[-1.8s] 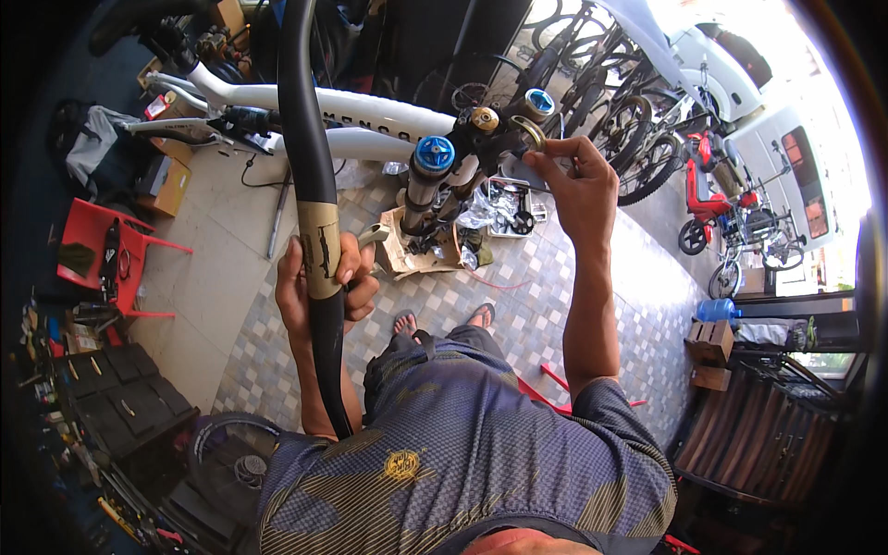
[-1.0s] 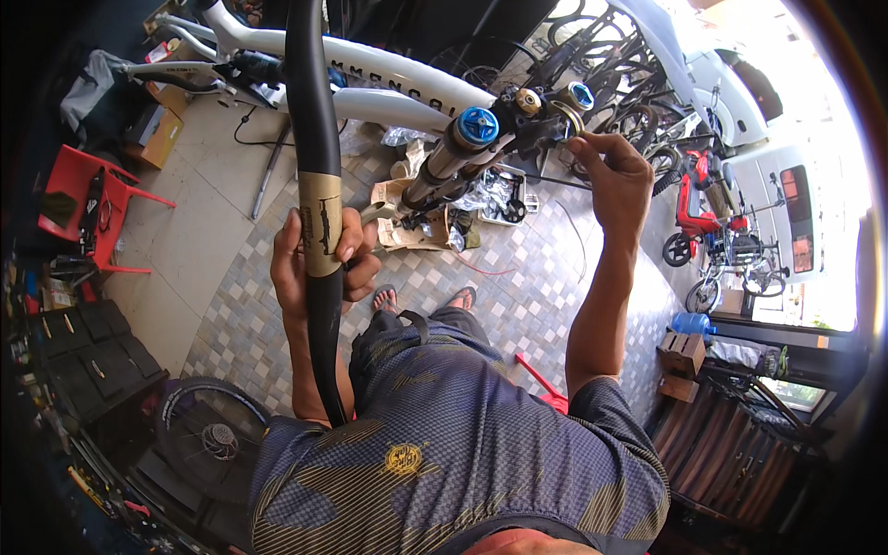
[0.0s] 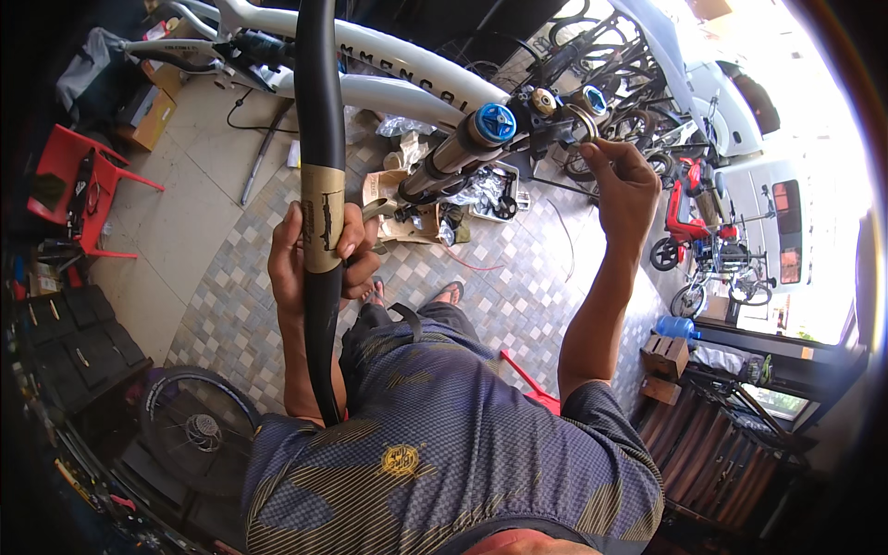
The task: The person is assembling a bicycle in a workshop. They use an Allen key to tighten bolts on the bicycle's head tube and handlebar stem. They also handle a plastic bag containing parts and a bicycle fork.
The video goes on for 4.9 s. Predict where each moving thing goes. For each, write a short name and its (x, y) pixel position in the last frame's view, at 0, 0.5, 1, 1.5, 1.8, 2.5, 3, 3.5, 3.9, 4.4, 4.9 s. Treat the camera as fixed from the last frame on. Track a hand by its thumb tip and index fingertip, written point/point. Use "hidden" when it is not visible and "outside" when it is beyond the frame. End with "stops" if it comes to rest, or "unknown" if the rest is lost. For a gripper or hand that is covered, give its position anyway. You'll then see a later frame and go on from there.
black handlebar with gold center: (322, 218) (336, 220) (337, 231) (346, 229) (346, 228) (340, 231) (345, 231) (346, 230) (345, 230) (341, 234) (359, 233)
gold stem clamp: (583, 122) (581, 121) (577, 123) (619, 166) (608, 146) (577, 122) (578, 120) (581, 120) (581, 121) (598, 125) (628, 161)
gold stem clamp: (379, 208) (392, 213) (395, 224) (404, 225) (403, 224) (394, 226) (400, 226) (399, 226) (398, 225) (394, 228) (413, 232)
long black Allen key: (559, 185) (556, 187) (547, 187) (559, 196) (557, 189) (554, 178) (555, 186) (558, 185) (557, 184) (557, 191) (578, 177)
left hand: (285, 198)/(340, 251) (300, 202)/(350, 255) (301, 209)/(351, 262) (312, 206)/(360, 260) (313, 206)/(361, 261) (306, 212)/(354, 263) (313, 211)/(359, 263) (313, 211)/(358, 264) (311, 210)/(361, 263) (310, 214)/(356, 264) (328, 211)/(372, 266)
right hand: (584, 147)/(590, 144) (578, 147)/(593, 132) (576, 152)/(597, 126) (629, 165)/(627, 145) (619, 163)/(616, 140) (590, 127)/(582, 124) (591, 128)/(585, 129) (593, 125)/(584, 124) (592, 127)/(585, 129) (613, 139)/(599, 137) (634, 159)/(615, 144)

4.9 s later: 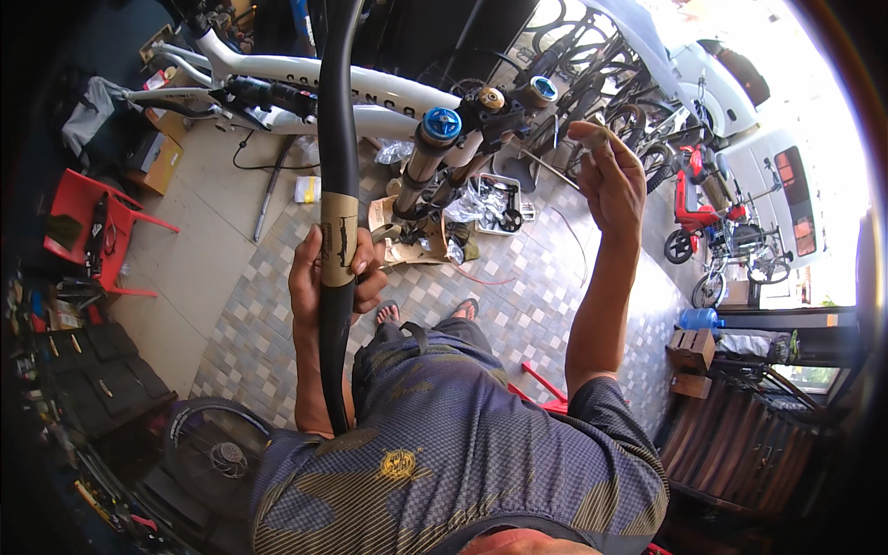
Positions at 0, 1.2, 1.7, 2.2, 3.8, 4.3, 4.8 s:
black handlebar with gold center: (339, 239) (380, 238) (371, 244) (356, 242) hidden (349, 229) (348, 231)
gold stem clamp: (590, 140) (554, 131) (547, 120) (539, 101) (532, 106) stops
gold stem clamp: (386, 233) (427, 237) (418, 242) (402, 237) hidden (391, 223) (390, 225)
long black Allen key: (544, 165) hidden (538, 186) (528, 174) stops
left hand: (309, 221)/(353, 268) (355, 214)/(390, 269) (345, 222)/(382, 275) (328, 222)/(369, 271) unknown
right hand: (594, 136)/(575, 127) (557, 137)/(551, 112) (555, 120)/(542, 125) (542, 115)/(533, 116) stops

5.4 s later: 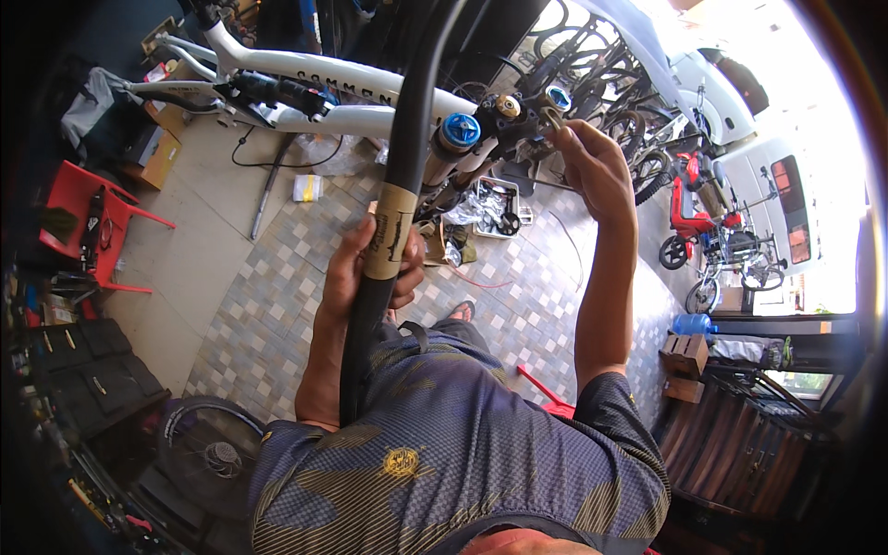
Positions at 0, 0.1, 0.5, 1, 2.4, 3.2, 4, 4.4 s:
black handlebar with gold center: (390, 232) (407, 229) (490, 228) (540, 236) (510, 234) (532, 230) (529, 242) (526, 257)
gold stem clamp: (552, 119) (575, 131) (617, 187) (639, 167) (554, 196) (555, 187) (555, 203) (550, 221)
long black Allen key: (538, 182) (550, 190) (589, 238) (618, 222) (570, 231) hidden hidden hidden
left hand: (362, 211)/(408, 253) (378, 207)/(423, 253) (471, 197)/(496, 255) (529, 205)/(540, 265) (495, 203)/(525, 229) (531, 219)/(542, 168) (529, 226)/(543, 181) (524, 239)/(540, 191)
right hand: (563, 129)/(551, 139) (586, 140)/(569, 151) (617, 208)/(614, 193) (636, 187)/(651, 166) (555, 234)/(571, 197) (521, 261)/(579, 192) (520, 281)/(577, 205) (520, 291)/(573, 223)

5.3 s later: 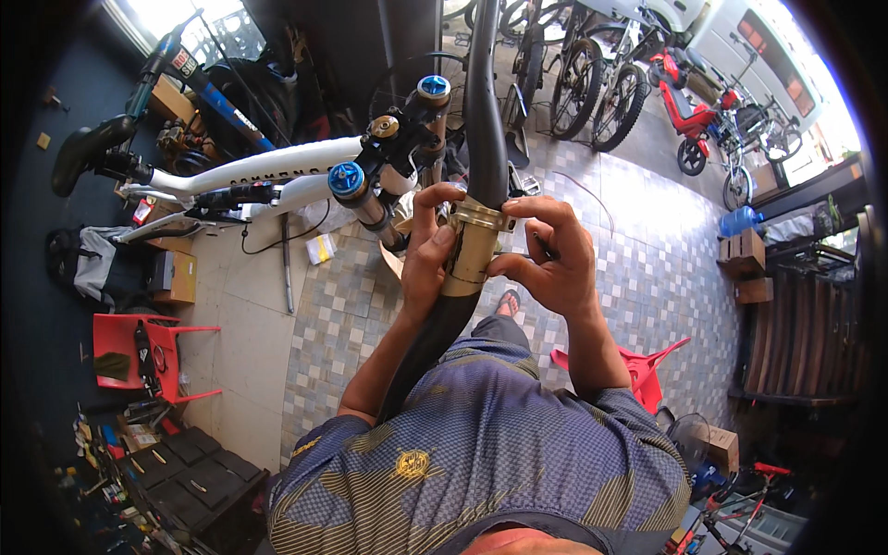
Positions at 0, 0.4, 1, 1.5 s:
black handlebar with gold center: (470, 254) (469, 255) (446, 240) (470, 242)
gold stem clamp: (480, 215) (480, 219) (454, 208) (483, 210)
left hand: (446, 228)/(450, 190) (467, 240)/(457, 192) (410, 216)/(460, 219) (428, 211)/(485, 228)
right hand: (488, 267)/(508, 210) (488, 247)/(507, 210) (513, 249)/(531, 215) (492, 255)/(502, 239)

